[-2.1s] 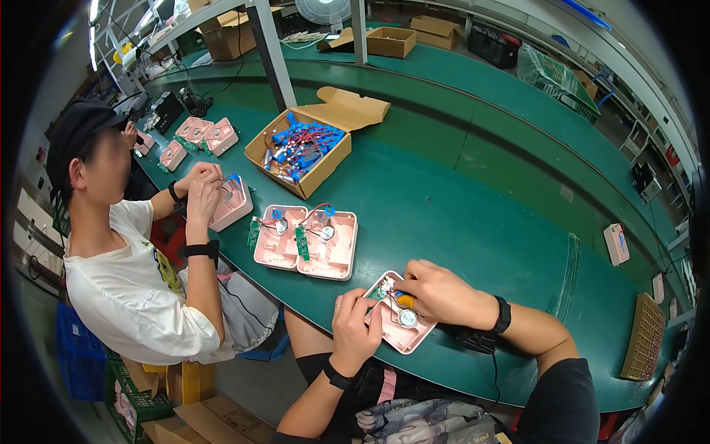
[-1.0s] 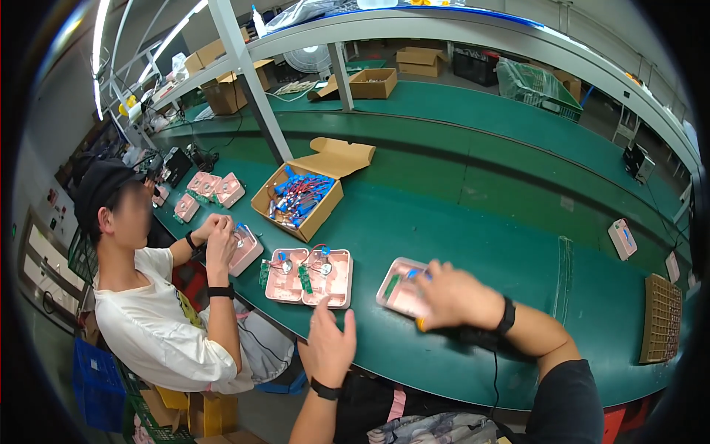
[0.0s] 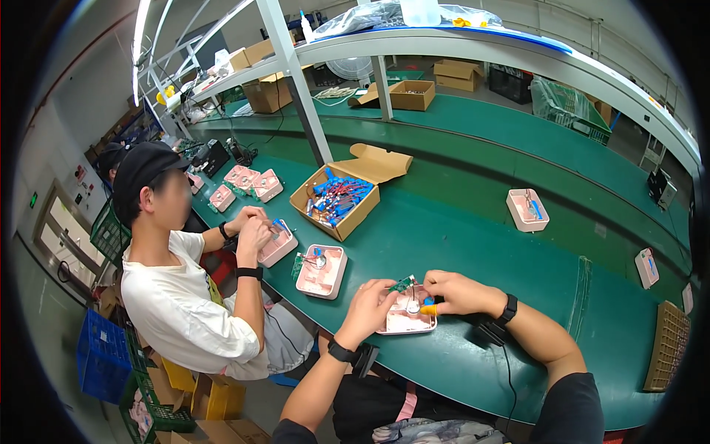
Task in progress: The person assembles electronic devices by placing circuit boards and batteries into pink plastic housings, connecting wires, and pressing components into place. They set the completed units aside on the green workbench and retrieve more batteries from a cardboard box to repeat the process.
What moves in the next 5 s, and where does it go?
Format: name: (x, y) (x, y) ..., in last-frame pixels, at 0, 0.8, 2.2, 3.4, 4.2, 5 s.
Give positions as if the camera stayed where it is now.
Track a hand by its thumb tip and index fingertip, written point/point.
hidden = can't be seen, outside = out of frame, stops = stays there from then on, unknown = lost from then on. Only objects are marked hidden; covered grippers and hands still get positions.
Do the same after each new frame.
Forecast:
pink housing with wired circuit board and battery: (407, 310) (415, 313) (415, 330) (419, 335) (403, 321) (402, 319)
left hand: (392, 297)/(390, 285) (399, 298)/(398, 297) (402, 331)/(395, 309) (401, 331)/(400, 326) (381, 323)/(377, 324) (381, 326)/(377, 324)
right hand: (428, 315)/(423, 303) (431, 271)/(429, 274) (421, 313)/(415, 307) (421, 320)/(417, 318) (427, 300)/(420, 291) (411, 319)/(401, 306)

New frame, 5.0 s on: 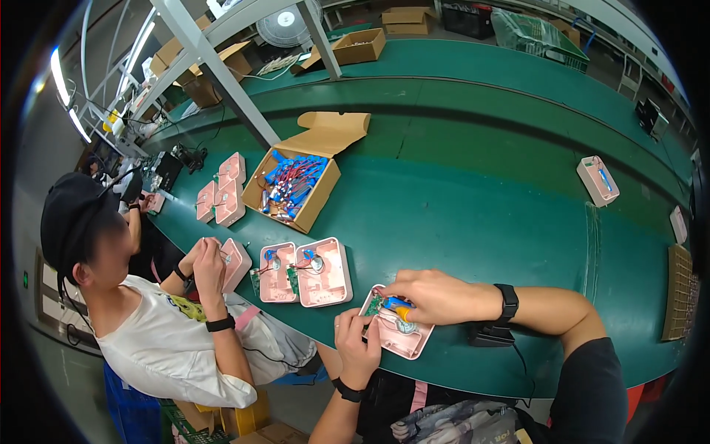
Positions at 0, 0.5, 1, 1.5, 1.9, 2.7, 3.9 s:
left hand: (375, 322)/(372, 321) (376, 323)/(373, 321) (376, 322)/(373, 320) (377, 322)/(375, 320) (376, 321)/(373, 319) (374, 318)/(372, 318) (397, 306)/(389, 302)
right hand: (408, 312)/(393, 299) (403, 311)/(390, 304) (393, 299)/(390, 292) (396, 296)/(395, 290) (401, 302)/(395, 295) (404, 296)/(395, 289) (433, 339)/(420, 291)

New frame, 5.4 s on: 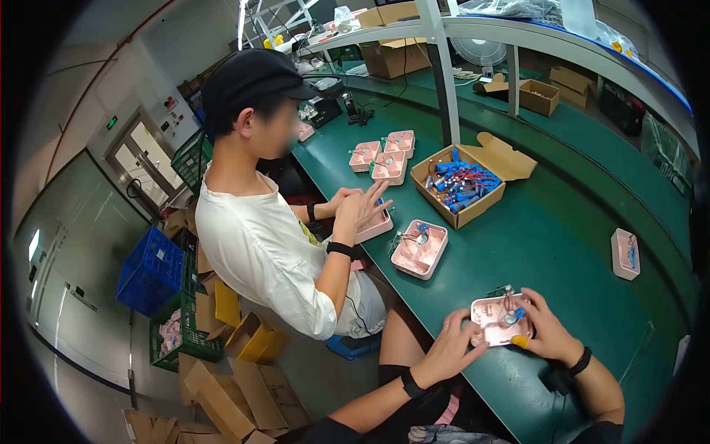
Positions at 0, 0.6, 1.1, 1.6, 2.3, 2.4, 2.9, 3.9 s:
pink housing with wired circuit board and battery: (501, 320) (487, 328) (483, 329) (497, 330) (500, 342) (501, 345) (504, 348) (504, 356)
left hand: (486, 345)/(478, 328) (473, 328)/(475, 311) (468, 324)/(466, 301) (473, 333)/(475, 304) (480, 338)/(486, 313) (484, 340)/(489, 318) (486, 342)/(490, 326) (485, 340)/(493, 331)
right hand: (518, 335)/(520, 305) (523, 298)/(519, 296) (537, 304)/(529, 292) (518, 324)/(513, 309) (516, 327)/(514, 316) (513, 334)/(511, 322) (513, 342)/(509, 330) (509, 338)/(504, 329)

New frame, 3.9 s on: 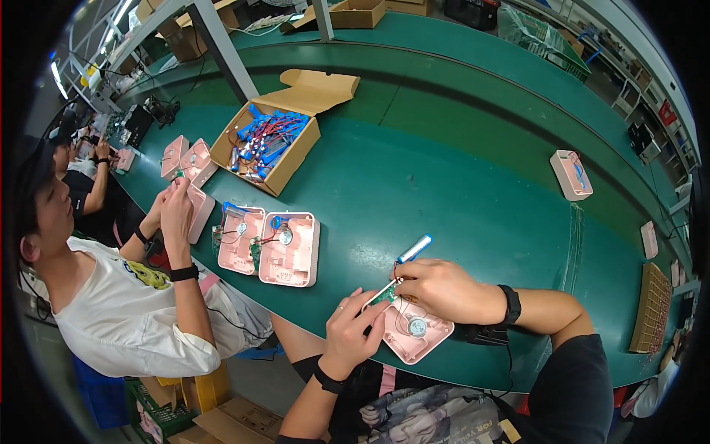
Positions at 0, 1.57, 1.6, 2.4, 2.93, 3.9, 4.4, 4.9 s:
pink housing with wired circuit board and battery: (413, 324) (383, 296) (382, 296) (371, 312) (391, 312) (378, 304) (375, 299) (474, 143)
pink housing with wired circuit board and battery: (290, 249) (290, 249) (290, 249) (290, 249) (290, 249) (290, 249) (290, 249) (309, 246)
left hand: (381, 312)/(385, 300) (349, 290)/(348, 288) (349, 289)/(348, 288) (363, 291)/(361, 285) (369, 294)/(370, 286) (371, 290)/(371, 282) (369, 288)/(366, 278) (323, 288)/(311, 280)
right hand: (410, 298)/(398, 291) (409, 279)/(394, 280) (411, 279)/(396, 280) (400, 283)/(388, 267) (421, 255)/(409, 244) (418, 296)/(401, 266) (409, 322)/(401, 265) (467, 163)/(482, 138)

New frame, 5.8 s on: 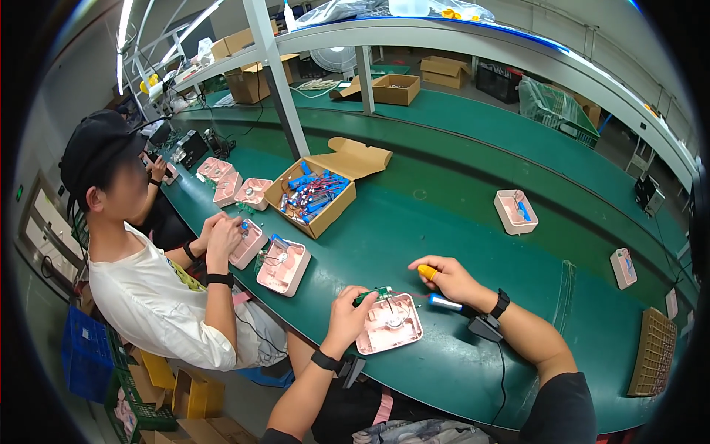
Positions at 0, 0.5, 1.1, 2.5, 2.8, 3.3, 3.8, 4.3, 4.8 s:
pink housing with wired circuit board and battery: (388, 324) (390, 329) (391, 332) (403, 343) (402, 343) (409, 346) (396, 335) (386, 325) (385, 321)
left hand: (373, 297)/(368, 295) (373, 302)/(373, 305) (375, 304)/(383, 308) (390, 336)/(383, 315) (391, 336)/(382, 317) (393, 337)/(392, 331) (377, 329)/(378, 321) (363, 321)/(363, 316) (361, 320)/(360, 314)
right hand: (416, 281)/(407, 275) (414, 309)/(398, 305) (409, 312)/(399, 303) (417, 323)/(405, 319) (420, 326)/(407, 320) (419, 328)/(408, 322) (418, 307)/(407, 297) (411, 334)/(396, 327) (405, 326)/(399, 323)

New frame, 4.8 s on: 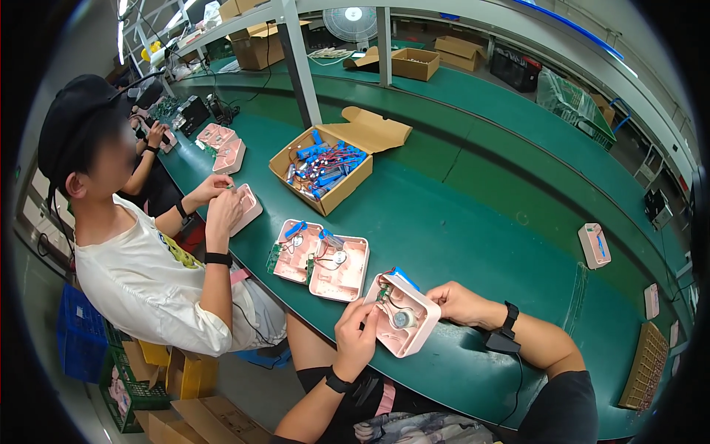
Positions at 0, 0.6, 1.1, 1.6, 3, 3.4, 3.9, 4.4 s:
pink housing with wired circuit board and battery: (402, 314) (402, 315) (406, 318) (402, 318) (414, 328) stops
left hand: (375, 310)/(374, 303) (374, 310)/(373, 304) (381, 315)/(379, 310) (379, 315)/(378, 310) (392, 322)/(389, 319) (392, 320)/(389, 318) (393, 321)/(391, 318) (367, 310)/(359, 303)
right hand: (420, 318)/(413, 315) (435, 312)/(428, 310) (419, 327)/(414, 305) (423, 321)/(411, 303) (437, 297)/(429, 281) (427, 318)/(418, 304) (431, 318)/(414, 304) (435, 318)/(420, 303)

